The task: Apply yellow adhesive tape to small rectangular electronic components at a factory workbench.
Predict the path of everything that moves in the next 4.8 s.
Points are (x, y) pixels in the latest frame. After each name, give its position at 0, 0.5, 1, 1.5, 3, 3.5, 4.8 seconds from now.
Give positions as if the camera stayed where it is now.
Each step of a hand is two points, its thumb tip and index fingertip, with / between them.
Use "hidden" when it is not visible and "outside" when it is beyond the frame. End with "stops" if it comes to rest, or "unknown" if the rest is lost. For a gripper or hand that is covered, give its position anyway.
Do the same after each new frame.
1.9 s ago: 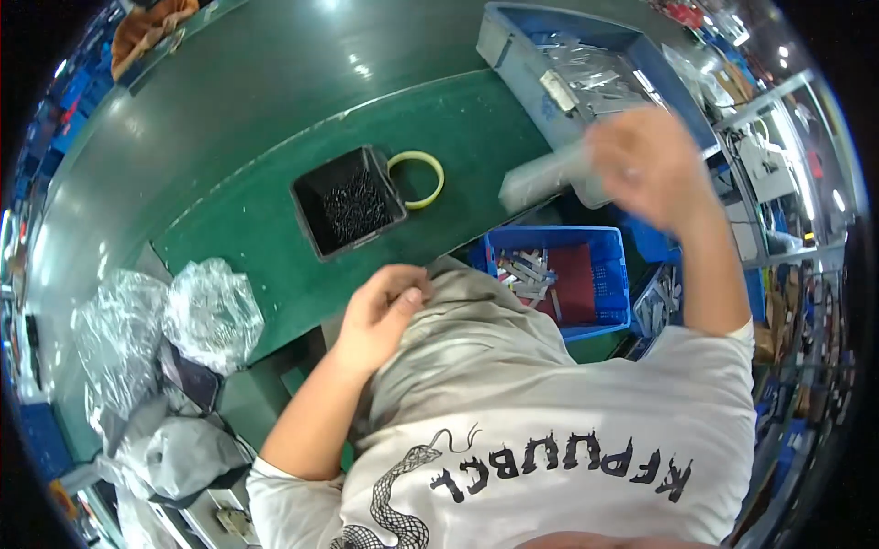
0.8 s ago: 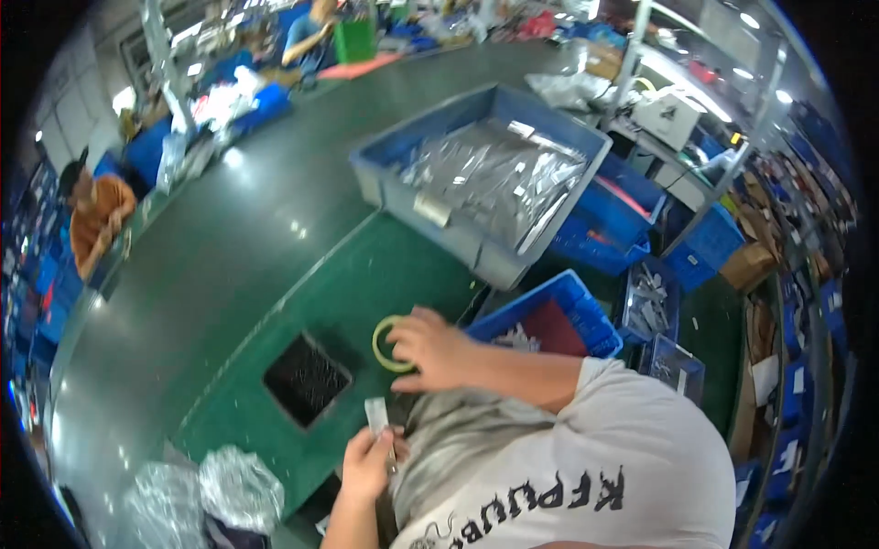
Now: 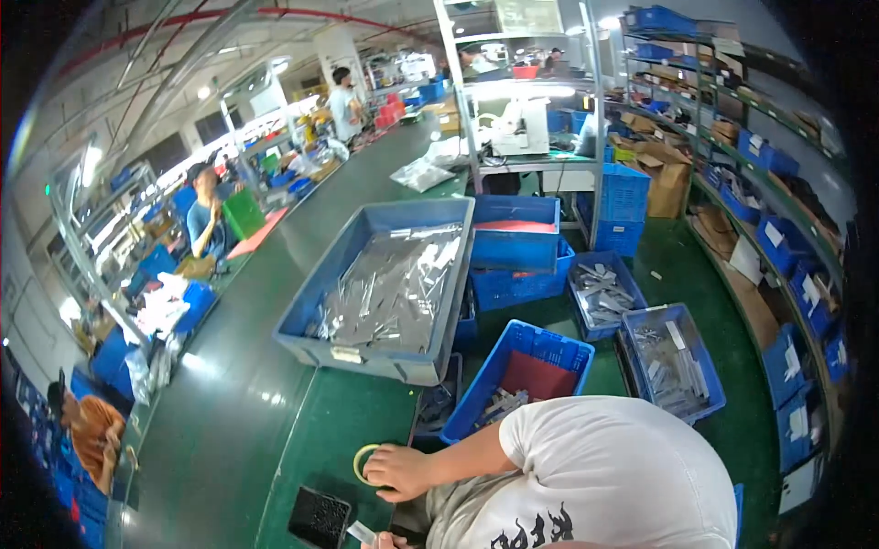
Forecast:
yellow tape roll: (374, 465) (373, 463) (374, 463) (374, 463) (395, 508) (396, 520) (390, 515)
flat silver metal strip: (368, 537) (350, 529) (350, 536) (344, 540) (362, 541) outside outside
left hand: (384, 532)/(390, 540) (381, 533)/(373, 542) (374, 535)/outside (367, 537)/(365, 545) (390, 532)/(393, 534) (414, 542)/(393, 538) (412, 536)/(401, 537)
right hand: (382, 495)/(372, 480) (381, 491)/(372, 477) (384, 491)/(375, 479) (385, 491)/(375, 478) (431, 520)/(424, 511) (439, 530)/(423, 526) (425, 530)/(411, 530)

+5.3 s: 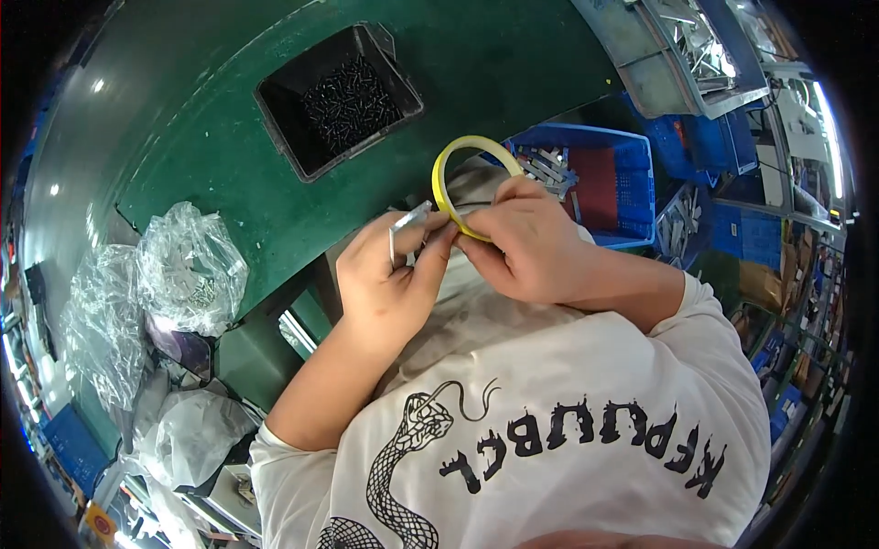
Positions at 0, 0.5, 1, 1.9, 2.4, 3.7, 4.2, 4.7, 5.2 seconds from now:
yellow tape roll: (478, 187) (478, 191) (480, 187) (481, 189) (477, 198) (489, 196) (487, 194) (509, 194) (509, 201)
flat silver metal strip: (407, 233) (417, 228) (410, 227) (407, 219) (422, 224) (443, 249) (435, 279) (433, 213) (444, 222)
left hand: (447, 232)/(434, 232) (443, 233)/(437, 222) (449, 238)/(442, 238) (452, 241)/(447, 234) (449, 250)/(444, 237) (458, 248)/(459, 218) (446, 253)/(447, 243) (446, 219)/(441, 217) (460, 233)/(448, 250)
right hand: (466, 243)/(461, 227) (464, 243)/(464, 230) (472, 241)/(469, 225) (475, 244)/(468, 226) (478, 256)/(466, 243) (484, 230)/(475, 221) (485, 226)/(469, 213) (490, 204)/(488, 196) (487, 211)/(486, 203)

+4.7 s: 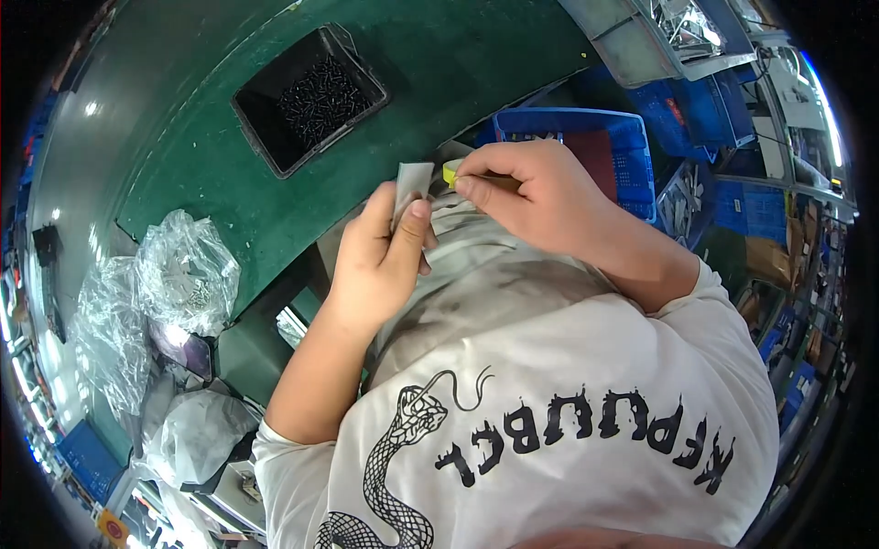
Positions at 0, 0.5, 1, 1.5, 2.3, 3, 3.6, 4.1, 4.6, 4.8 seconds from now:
yellow tape roll: (483, 174) (486, 181) (487, 185) (469, 188) (458, 184) (457, 182) (447, 178) (437, 170) stops
flat silver metal strip: (411, 200) (423, 208) (426, 214) (398, 225) (403, 216) (402, 203) (397, 199) (380, 190) (373, 184) (371, 184)
left hand: (423, 204)/(421, 204) (438, 217)/(430, 236) (437, 222)/(421, 239) (414, 228)/(408, 236) (421, 225)/(411, 190) (419, 219)/(407, 177) (412, 211)/(397, 167) (392, 204)/(378, 164) (385, 198)/(372, 163) (384, 195)/(371, 164)
right hand: (465, 186)/(464, 178) (464, 193)/(463, 186) (463, 196)/(464, 190) (441, 209)/(442, 198) (432, 201)/(428, 166) (443, 205)/(430, 170) (436, 204)/(425, 178) (427, 205)/(409, 173) (430, 202)/(407, 167) (429, 201)/(406, 166)

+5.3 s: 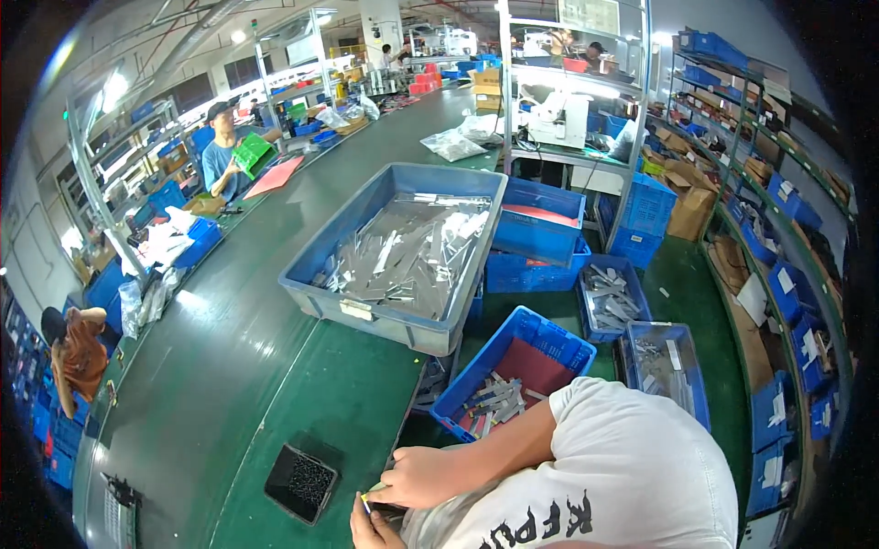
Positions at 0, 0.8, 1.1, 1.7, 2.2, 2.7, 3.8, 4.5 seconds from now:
flat silver metal strip: (368, 509) (367, 512) (368, 519) (378, 518) (380, 522) (386, 505) (371, 514) (377, 524)
left hand: (375, 514)/(358, 498) (366, 511)/(356, 497) (362, 519)/(351, 503) (364, 514)/(355, 492) (365, 516)/(356, 494) (407, 508)/(372, 491) (367, 511)/(363, 498) (362, 514)/(367, 501)
right hand: (395, 501)/(371, 495) (401, 489)/(368, 490) (407, 493)/(373, 493) (411, 483)/(378, 487) (412, 488)/(378, 491) (412, 479)/(387, 482) (407, 484)/(376, 486) (412, 482)/(380, 489)

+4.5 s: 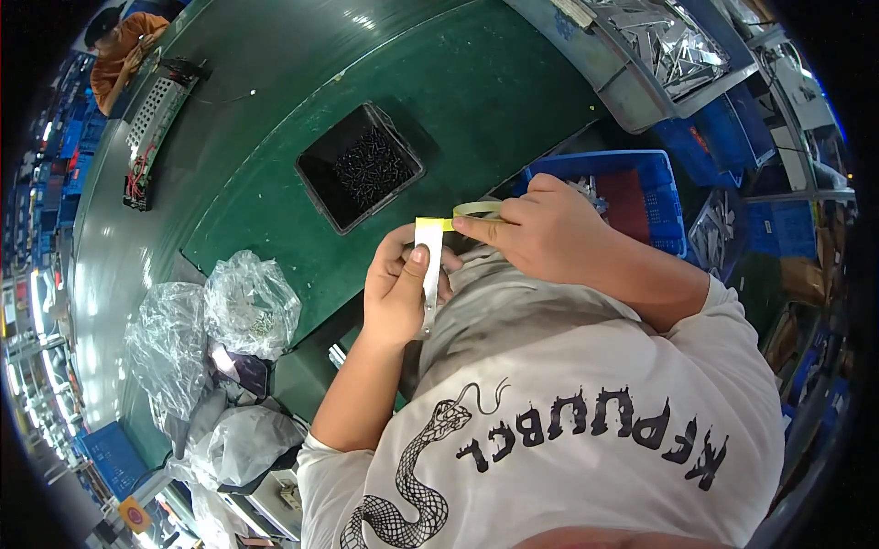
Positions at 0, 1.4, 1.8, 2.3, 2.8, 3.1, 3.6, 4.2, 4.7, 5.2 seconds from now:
yellow tape roll: (485, 211) (427, 97) (447, 104) (434, 132) (434, 132) (434, 132) (434, 132) (434, 132) (434, 132) (421, 139)
flat silver metal strip: (429, 269) (413, 192) (409, 190) (416, 260) (457, 255) (585, 203) hidden hidden hidden hidden
flat silver metal strip: hidden hidden hidden hidden hidden hidden hidden outside (418, 259) (398, 241)
left hand: (419, 247)/(432, 231) (372, 134)/(380, 150) (369, 137)/(377, 147) (358, 191)/(381, 214) (448, 213)/(459, 207) (494, 273)/(479, 208) (460, 271)/(460, 256) (471, 277)/(470, 266) (455, 275)/(452, 235) (422, 257)/(419, 230)
right hand: (503, 240)/(463, 225) (438, 119)/(398, 123) (451, 140)/(421, 134) (458, 272)/(439, 254) (469, 297)/(477, 288) (589, 227)/(589, 213) (640, 45)/(655, 56) (628, 2)/(640, 13) (438, 281)/(445, 261) (453, 174)/(439, 136)

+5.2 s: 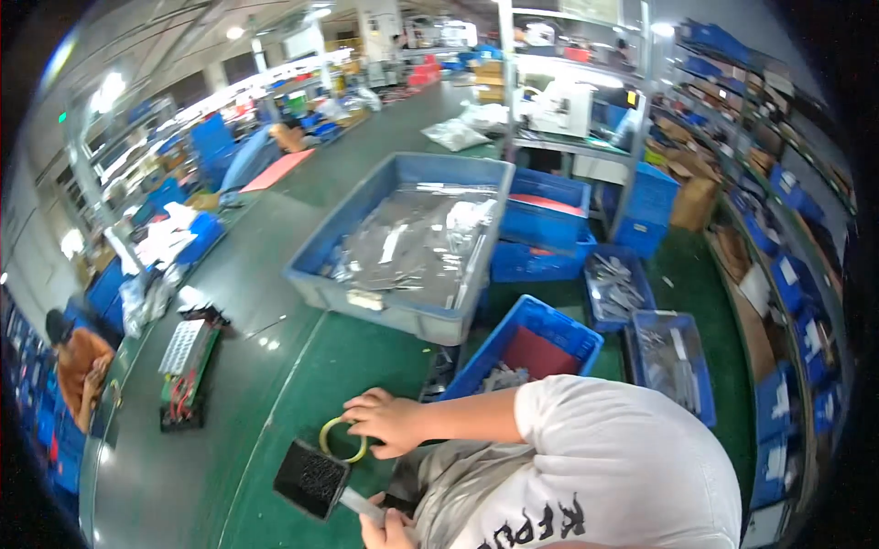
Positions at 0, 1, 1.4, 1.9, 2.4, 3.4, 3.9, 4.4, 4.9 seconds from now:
yellow tape roll: (343, 439) (382, 467) (380, 485) (388, 494) (392, 503) (403, 485) stops
flat silver metal strip: (368, 509) (369, 515) (367, 521) (357, 519) (356, 508) (355, 525) (378, 521) (384, 520) (391, 527)
left hand: (390, 511)/(378, 496) (398, 507)/(387, 508) (396, 508)/(379, 509) (392, 505)/(368, 501) (381, 500)/(381, 497) (387, 508)/(372, 503) (412, 508)/(393, 500) (411, 510)/(399, 507) (404, 511)/(391, 504)
right hand: (378, 450)/(353, 431) (416, 470)/(410, 468) (417, 486)/(410, 485) (418, 491)/(408, 491) (404, 498)/(377, 499) (425, 513)/(417, 506) (436, 504)/(416, 499) stops

